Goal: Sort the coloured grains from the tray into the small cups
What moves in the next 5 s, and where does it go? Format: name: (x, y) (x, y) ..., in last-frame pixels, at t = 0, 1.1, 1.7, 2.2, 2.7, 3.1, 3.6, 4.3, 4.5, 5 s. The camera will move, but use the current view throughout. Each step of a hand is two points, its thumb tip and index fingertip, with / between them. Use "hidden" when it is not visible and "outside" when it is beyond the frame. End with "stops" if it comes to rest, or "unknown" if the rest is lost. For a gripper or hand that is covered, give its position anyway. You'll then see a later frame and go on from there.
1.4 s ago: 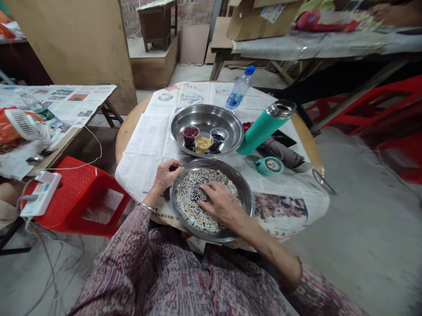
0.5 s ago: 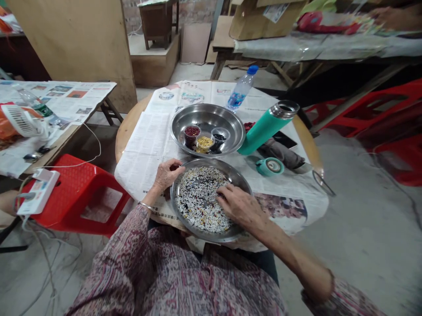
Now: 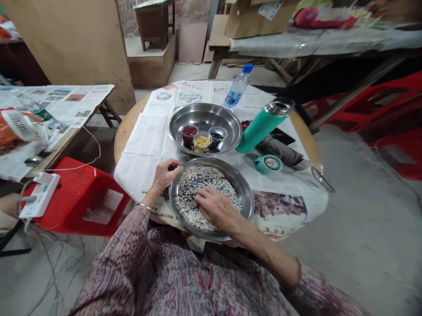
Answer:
left hand: (182, 167)/(181, 167) (182, 167)/(181, 167) (181, 168)/(180, 167) (181, 168)/(180, 168) (181, 168)/(181, 168) (181, 167)/(180, 167) (180, 165)/(179, 163) (205, 214)/(209, 190) (217, 220)/(230, 209) (201, 178)/(205, 177)
right hand: (200, 203)/(197, 205) (200, 210)/(198, 213) (206, 140)/(203, 141) (200, 141)/(198, 144) (202, 172)/(200, 175) (208, 191)/(205, 194) (223, 198)/(214, 196) (239, 194)/(230, 190) (240, 193)/(230, 188) (243, 190)/(237, 185)

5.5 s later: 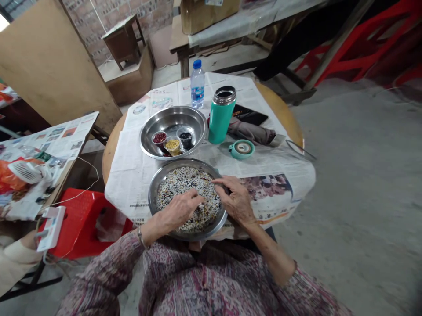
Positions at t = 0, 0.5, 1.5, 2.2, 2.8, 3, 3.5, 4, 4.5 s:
left hand: (194, 203)/(203, 203) (213, 206)/(217, 199) (192, 218)/(193, 218) (183, 204)/(183, 189) (202, 201)/(209, 197) (182, 189)/(186, 185) (198, 212)/(204, 209) (206, 196)/(202, 177) (170, 195)/(176, 191)
right hand: (218, 185)/(211, 184) (220, 182)/(211, 175) stops

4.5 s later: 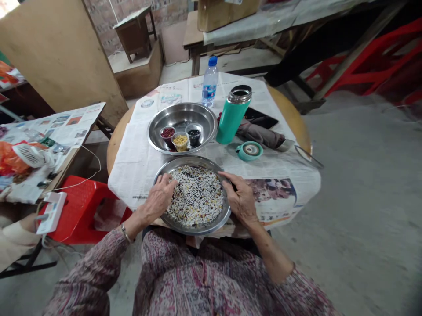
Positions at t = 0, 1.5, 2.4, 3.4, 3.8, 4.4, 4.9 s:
left hand: (174, 189)/(180, 185) (196, 154)/(197, 156) (191, 130)/(192, 131) (197, 184)/(199, 188) (208, 198)/(204, 176) (174, 206)/(173, 210) (191, 200)/(197, 203)

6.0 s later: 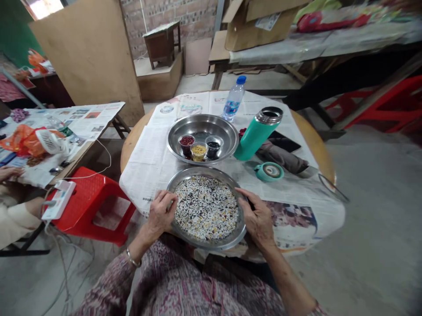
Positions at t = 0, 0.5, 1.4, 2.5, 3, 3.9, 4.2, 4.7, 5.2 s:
left hand: (176, 199)/(178, 203) (173, 200)/(178, 201) (168, 200)/(176, 191) stops
right hand: (239, 198)/(234, 189) (238, 198)/(234, 190) (236, 198)/(233, 189) (228, 235)/(221, 241) (186, 205)/(179, 196) (199, 208)/(192, 210) (202, 235)/(200, 240) (194, 204)/(191, 194) (180, 214)/(175, 218)

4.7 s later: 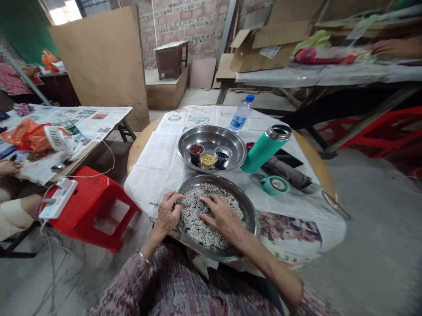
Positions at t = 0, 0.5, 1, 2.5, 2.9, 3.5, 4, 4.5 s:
right hand: (203, 211)/(199, 201) (189, 221)/(183, 225) (220, 204)/(214, 202) (197, 206)/(196, 197) (205, 220)/(200, 225) (212, 228)/(205, 229) (184, 206)/(182, 200) (218, 217)/(216, 212)

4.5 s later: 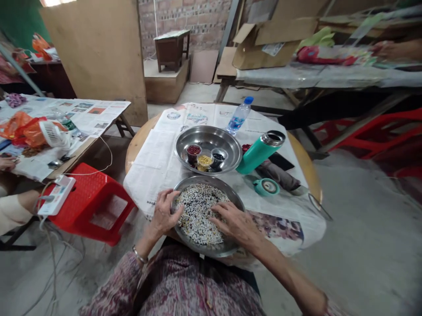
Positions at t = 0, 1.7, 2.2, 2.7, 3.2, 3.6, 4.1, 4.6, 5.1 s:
left hand: (180, 205)/(179, 193) (211, 246)/(211, 246) (197, 219)/(199, 201) (217, 224)/(226, 218) (213, 213)/(213, 211) (193, 211)/(197, 214) (189, 207)/(196, 205) (187, 206)/(193, 205) (199, 235)/(207, 230)
right hand: (211, 216)/(210, 211) (224, 225)/(218, 216) (226, 224)/(219, 216) (239, 229)/(236, 216) (234, 229)/(233, 217) (229, 226)/(225, 219) (219, 226)/(205, 222) (202, 213)/(196, 211) (223, 217)/(217, 211)

